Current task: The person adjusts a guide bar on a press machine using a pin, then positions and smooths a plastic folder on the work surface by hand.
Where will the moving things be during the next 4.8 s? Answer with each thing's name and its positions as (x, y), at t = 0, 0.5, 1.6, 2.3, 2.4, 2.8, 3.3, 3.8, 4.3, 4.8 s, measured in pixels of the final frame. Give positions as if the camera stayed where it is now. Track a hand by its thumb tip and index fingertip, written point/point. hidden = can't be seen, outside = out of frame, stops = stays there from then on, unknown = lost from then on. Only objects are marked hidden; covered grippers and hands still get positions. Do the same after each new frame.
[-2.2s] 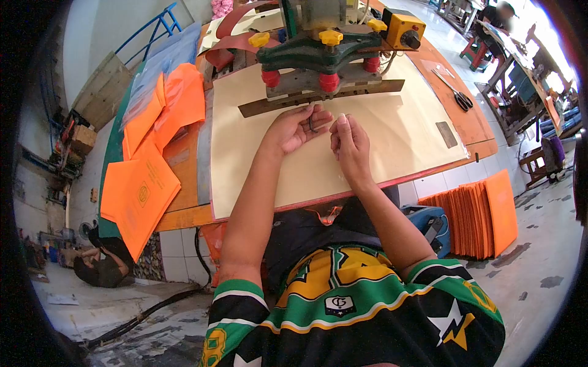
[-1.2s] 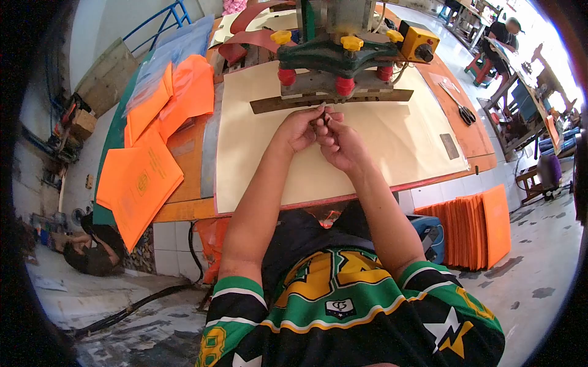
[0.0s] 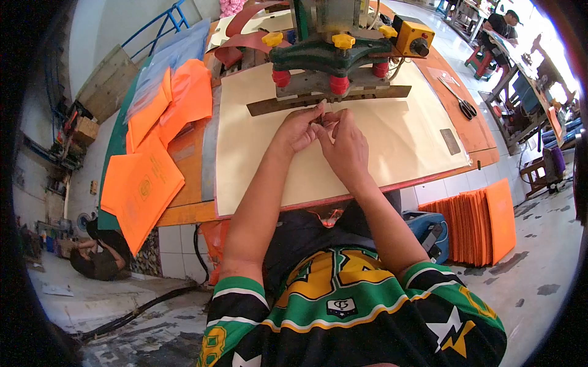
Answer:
black L-shaped hex key: (322, 116) (322, 111) (321, 114) (319, 117) (319, 115) (329, 121) (379, 108) (379, 106) (380, 111) (377, 106)
left hand: (321, 101)/(327, 107) (315, 101)/(325, 112) (318, 102)/(326, 110) (318, 102)/(326, 109) (319, 103)/(326, 109) (329, 110)/(337, 118) (339, 116)/(345, 121) (361, 116)/(367, 126) (377, 103)/(384, 110) (380, 100)/(383, 107)
right hand: (321, 120)/(331, 119) (328, 113)/(318, 121) (322, 115)/(329, 117) (326, 114)/(316, 123) (324, 114)/(317, 121) (333, 123)/(326, 136) (382, 117)/(381, 127) (381, 114)/(384, 123) (390, 112)/(378, 121) (385, 114)/(388, 119)

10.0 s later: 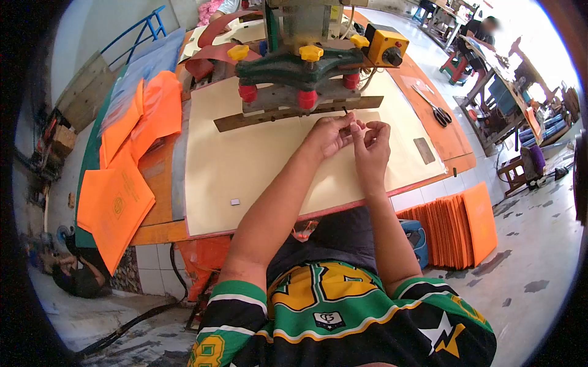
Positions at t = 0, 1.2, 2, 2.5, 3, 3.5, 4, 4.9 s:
black L-shaped hex key: (349, 118) (349, 120) (348, 119) (349, 122) (350, 123) (365, 129) (368, 132) (212, 149)
left hand: (350, 113)/(356, 120) (350, 113)/(356, 118) (347, 112)/(354, 117) (346, 111)/(353, 119) (353, 114)/(357, 123) (373, 133)/(361, 143) (377, 134)/(365, 136) (314, 155)/(311, 156)
right hand: (355, 127)/(368, 128) (350, 129)/(363, 125) (365, 122)/(357, 134) (364, 121)/(349, 128) (363, 124)/(348, 138) (369, 147)/(363, 156) (370, 149)/(364, 147) (363, 148)/(362, 161)

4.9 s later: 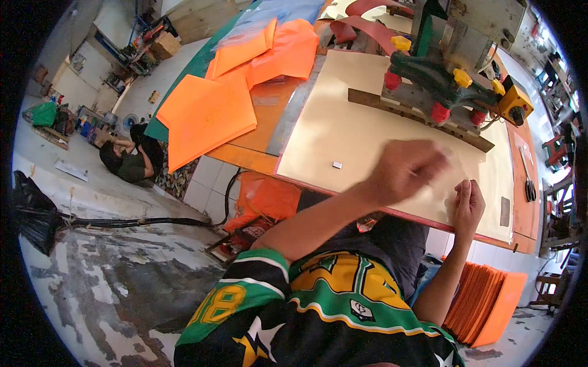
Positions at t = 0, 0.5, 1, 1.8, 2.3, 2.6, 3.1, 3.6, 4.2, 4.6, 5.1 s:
black L-shaped hex key: (336, 109) (273, 94) (274, 102) stops
orange printed plastic folder: (210, 119) (210, 119) (210, 119) (209, 114) (194, 138) (280, 144) (377, 189) (374, 192) (375, 188) (376, 192) (367, 194)
left hand: (443, 163)/(438, 162) (276, 95)/(271, 99) (245, 102)/(241, 97) (173, 156)/(179, 153) (126, 162)/(134, 148) (181, 140)/(188, 125) (315, 151)/(325, 149) (319, 162)/(305, 150) (324, 166)/(316, 156) (314, 168)/(309, 159) (320, 174)/(314, 166)
right hand: (465, 180)/(458, 191) (461, 180)/(458, 191) (462, 182)/(458, 192) (461, 179)/(458, 190) (460, 180)/(458, 189) (460, 181)/(451, 195) (449, 198)/(451, 186) (448, 202)/(454, 189) (439, 203)/(446, 191) (446, 200)/(450, 189) (431, 202)/(430, 192)

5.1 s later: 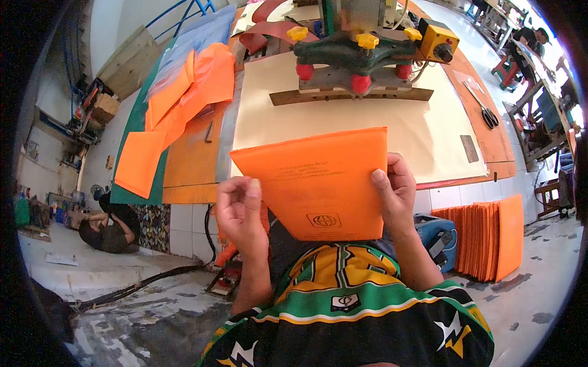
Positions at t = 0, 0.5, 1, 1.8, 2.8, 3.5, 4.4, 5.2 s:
orange printed plastic folder: (320, 185) (328, 180) (326, 184) (293, 186) (172, 156) hidden (246, 123) (414, 170)
small flat gray metal plate: (469, 148) (469, 148) (469, 148) (469, 148) (484, 144) hidden (511, 149) hidden
left hand: (257, 187)/(250, 181) (251, 180)/(248, 173) (234, 210)/(222, 189) (210, 218)/(166, 176) (48, 225)/(44, 193) unknown
right hand: (375, 171)/(372, 162) (398, 173)/(394, 161) (405, 175)/(397, 163) (437, 145)/(433, 145) (491, 139)/(494, 142) (495, 130)/(494, 129) (399, 145)/(378, 119) (507, 180)/(503, 173)

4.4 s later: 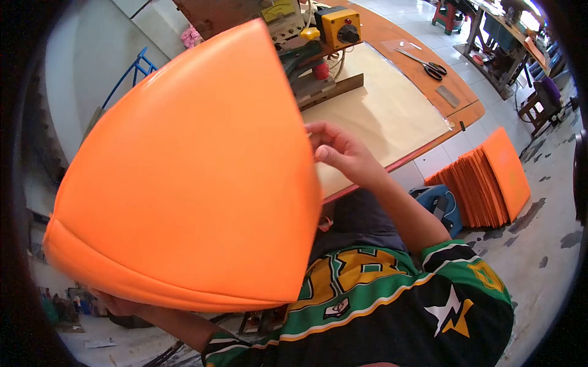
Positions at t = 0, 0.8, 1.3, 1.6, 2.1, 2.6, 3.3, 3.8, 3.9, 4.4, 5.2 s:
orange printed plastic folder: (193, 183) (352, 165) (380, 170) (392, 158) (388, 145) (382, 131) (374, 143) (377, 146) (377, 146) (381, 129) (381, 119)
left hand: (104, 316)/(81, 276) (249, 186)/(220, 161) (298, 171)/(282, 150) (314, 148)/(299, 132) (313, 146)/(302, 129) (310, 142)/(301, 123) (308, 142)/(302, 122) (309, 140)/(303, 122) (308, 141)/(302, 122) (309, 140)/(302, 121) (311, 137)/(303, 122)
right hand: (317, 152)/(298, 133) (468, 126)/(463, 120) (466, 122)/(462, 120) (462, 101)/(459, 99) (453, 93)/(449, 81) (449, 97)/(446, 85) stops

